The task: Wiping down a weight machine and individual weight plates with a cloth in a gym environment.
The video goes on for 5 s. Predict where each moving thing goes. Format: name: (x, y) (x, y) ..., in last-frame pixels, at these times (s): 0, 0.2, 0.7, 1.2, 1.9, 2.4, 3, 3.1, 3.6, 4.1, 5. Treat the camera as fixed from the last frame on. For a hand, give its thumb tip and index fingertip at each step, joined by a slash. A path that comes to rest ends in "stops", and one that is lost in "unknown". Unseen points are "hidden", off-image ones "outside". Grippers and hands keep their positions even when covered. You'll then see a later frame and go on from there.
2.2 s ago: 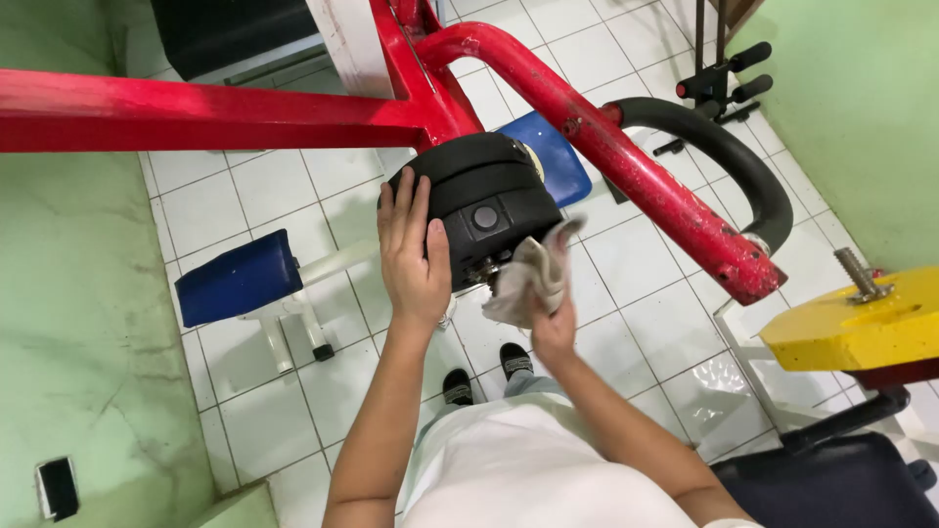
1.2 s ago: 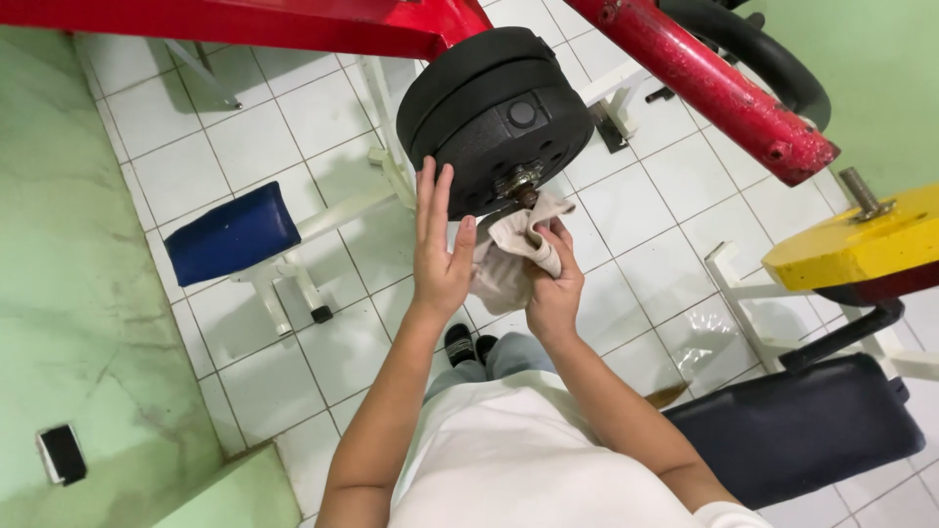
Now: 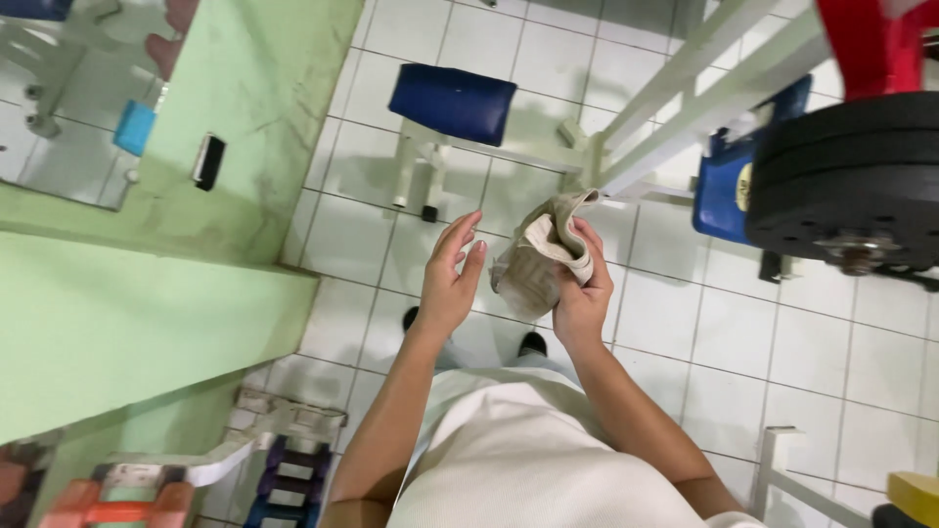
beige cleaning cloth: (543, 257) (483, 238) (424, 180) (378, 95) (410, 50) (421, 65) (480, 76) (484, 81) (434, 66) (478, 86) (482, 101)
left hand: (483, 244)/(481, 212) (396, 226)/(398, 198) (327, 183)/(336, 165) (323, 94)/(328, 73) (374, 59)/(382, 58) (387, 67)/(392, 72) (387, 63)/(388, 66) (387, 59)/(391, 69) (383, 57)/(394, 71) (380, 52)/(387, 65) (413, 106)/(407, 78)
right hand: (551, 259)/(566, 229) (489, 234)/(504, 208) (432, 176)/(440, 157) (391, 89)/(394, 70) (418, 38)/(424, 34) (392, 67)/(404, 55) (459, 68)/(470, 56) (461, 68)/(472, 57) (401, 64)/(406, 50) (447, 79)/(459, 61) (453, 115)/(469, 95)

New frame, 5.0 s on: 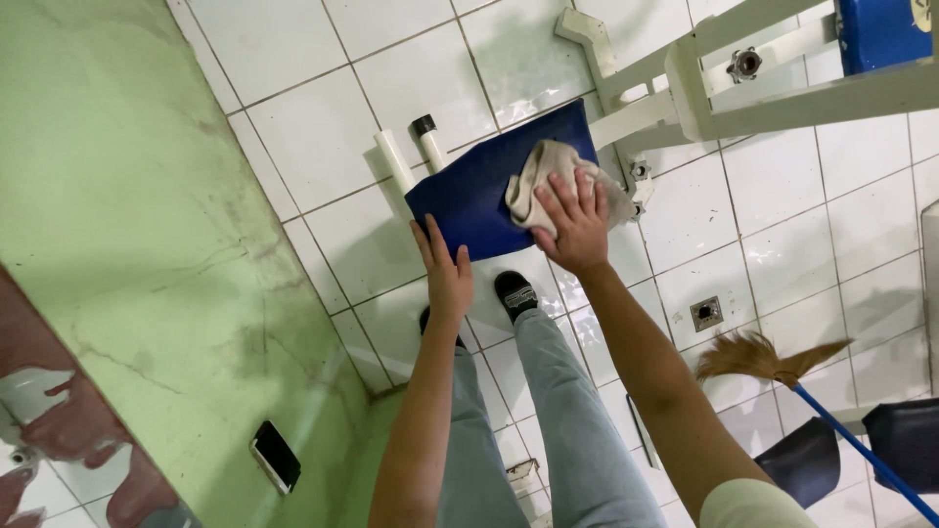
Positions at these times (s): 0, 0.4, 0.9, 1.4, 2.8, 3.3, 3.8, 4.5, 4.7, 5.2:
beige cleaning cloth: (560, 188) (529, 181) (577, 128) (574, 176) (557, 191) (586, 175) (532, 185) (603, 161) (600, 160) (480, 229)
left hand: (462, 248)/(429, 215) (466, 251)/(425, 220) (464, 251)/(420, 223) (462, 250)/(426, 219) (456, 231)/(436, 198) (462, 236)/(437, 198) (452, 233)/(435, 200) (453, 210)/(440, 177) (447, 205)/(432, 172) (420, 198)/(428, 188)
right hand: (527, 229)/(533, 187) (475, 201)/(482, 171) (513, 122)/(530, 105) (538, 200)/(562, 168) (517, 217)/(541, 187) (559, 164)/(583, 137) (476, 218)/(476, 182) (577, 130)/(609, 115) (572, 163)/(606, 152) (434, 246)/(451, 214)

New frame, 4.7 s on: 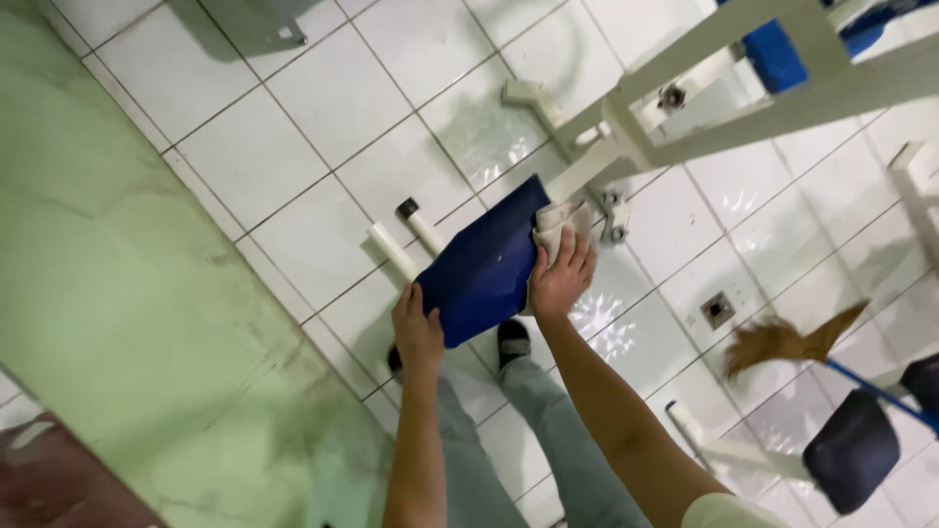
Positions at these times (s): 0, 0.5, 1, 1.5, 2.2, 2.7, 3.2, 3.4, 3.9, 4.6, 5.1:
beige cleaning cloth: (562, 235) (473, 322) (488, 248) (523, 227) (468, 237) (437, 207) (387, 195) (385, 194) (352, 52) outside outside
left hand: (437, 309)/(416, 284) (411, 314)/(416, 298) (428, 302)/(416, 275) (433, 297)/(417, 266) (401, 267)/(391, 247) (348, 190)/(356, 172) (362, 200)/(373, 186) (366, 193)/(380, 180) (331, 66)/(359, 66) outside outside
right hand: (537, 244)/(565, 226) (436, 348)/(443, 318) (438, 263)/(443, 238) (487, 220)/(512, 205) (434, 252)/(456, 225) (435, 214)/(462, 201) (381, 210)/(408, 193) (374, 209)/(404, 192) (324, 65)/(362, 63) outside outside

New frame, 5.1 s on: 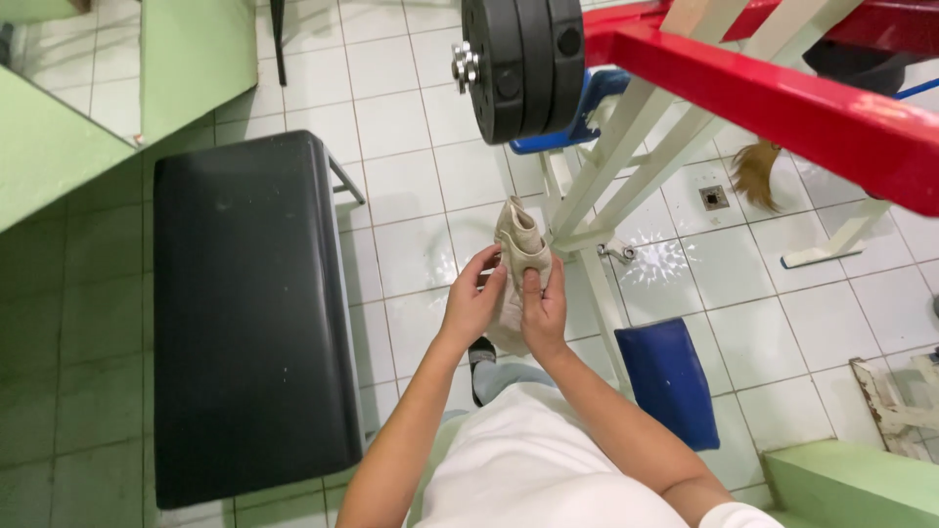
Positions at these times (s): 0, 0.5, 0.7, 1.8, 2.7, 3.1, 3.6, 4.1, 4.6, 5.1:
beige cleaning cloth: (519, 261) (506, 123) (525, 2) (519, 63) (511, 49) outside outside (488, 3) (508, 79) outside
stack of black weight plates: (521, 62) (521, 62) (521, 62) (523, 74) (511, 73) (512, 68) (502, 73) (491, 78) (502, 91) (494, 85)
left hand: (505, 266)/(503, 243) (428, 125)/(433, 100) (431, 26)/outside outside outside outside outside outside (431, 10)/outside outside
right hand: (528, 271)/(528, 246) (510, 138)/(538, 110) (508, 25)/outside (478, 96)/(510, 65) (454, 86)/(502, 52) (454, 34)/(488, 2) outside (441, 32)/(459, 3) (462, 117)/(495, 84) (434, 22)/outside

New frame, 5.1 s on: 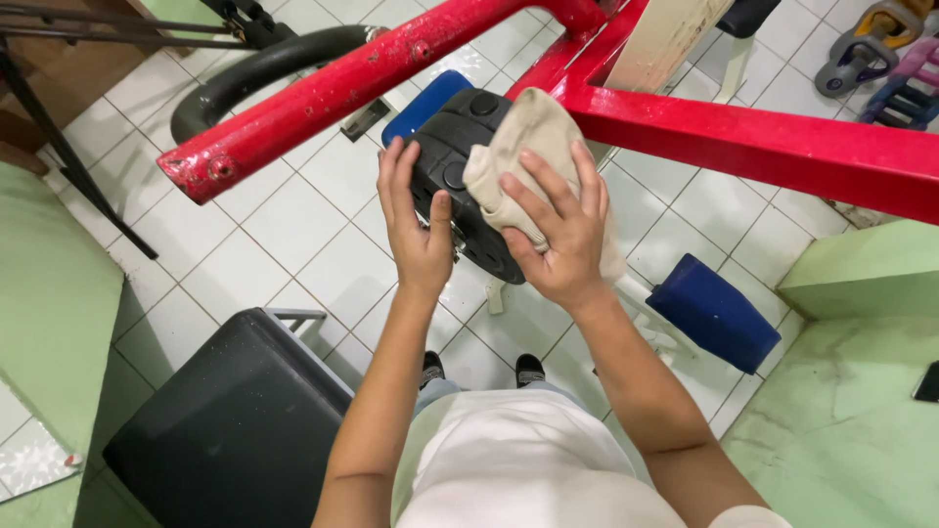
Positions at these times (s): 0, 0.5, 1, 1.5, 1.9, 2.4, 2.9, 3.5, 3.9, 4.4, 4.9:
beige cleaning cloth: (540, 169) (537, 229) (542, 185) (529, 170) (559, 221) (540, 188) (502, 158) (511, 141) (547, 221) (536, 204) (501, 156)
left hand: (446, 190)/(415, 145) (452, 212)/(436, 162) (487, 227)/(461, 172) (485, 230)/(453, 174) (486, 229)/(452, 174) (464, 217)/(425, 164) (417, 184)/(389, 151) (451, 200)/(449, 163) (479, 222)/(442, 166) (458, 206)/(394, 149) (457, 206)/(433, 161)
right hand: (496, 233)/(496, 178) (505, 301)/(513, 261) (513, 261)/(522, 207) (507, 239)/(507, 186) (517, 283)/(546, 238) (515, 252)/(522, 199) (438, 201)/(426, 153) (486, 171)/(484, 126) (518, 280)/(541, 233) (504, 275)/(516, 216) (477, 185)/(466, 141)

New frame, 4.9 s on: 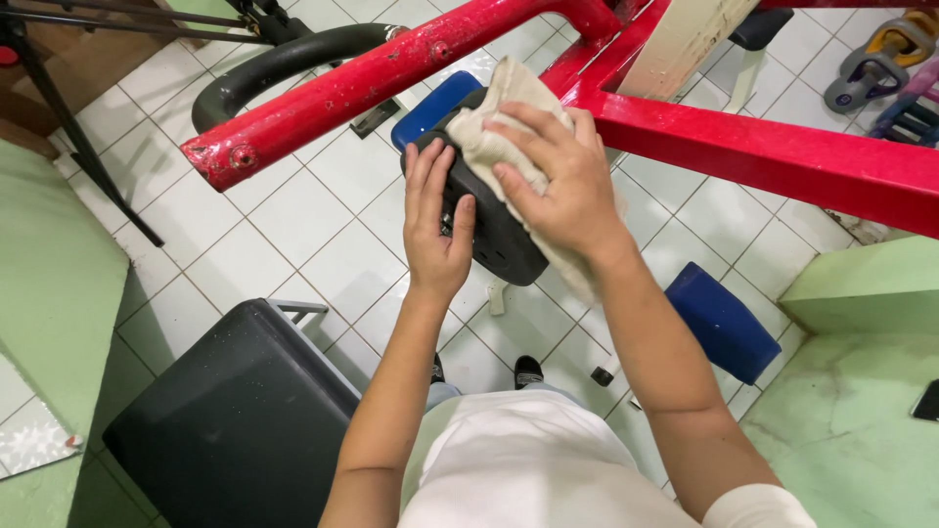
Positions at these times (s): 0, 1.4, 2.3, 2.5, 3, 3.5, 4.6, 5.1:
beige cleaning cloth: (521, 147) (572, 210) (550, 169) (537, 177) (539, 162) (526, 156) (523, 148) (563, 202)
left hand: (473, 195)/(451, 148) (527, 221)/(523, 186) (475, 184)/(475, 155) (470, 188)/(468, 154) (465, 187)/(465, 152) (463, 187)/(460, 152) (465, 190)/(433, 142) (466, 193)/(432, 141)
right hand: (494, 174)/(486, 129) (553, 253)/(575, 206) (500, 166)/(501, 118) (516, 246)/(511, 189) (514, 204)/(516, 149) (498, 218)/(496, 163) (471, 152)/(474, 110) (542, 260)/(558, 212)

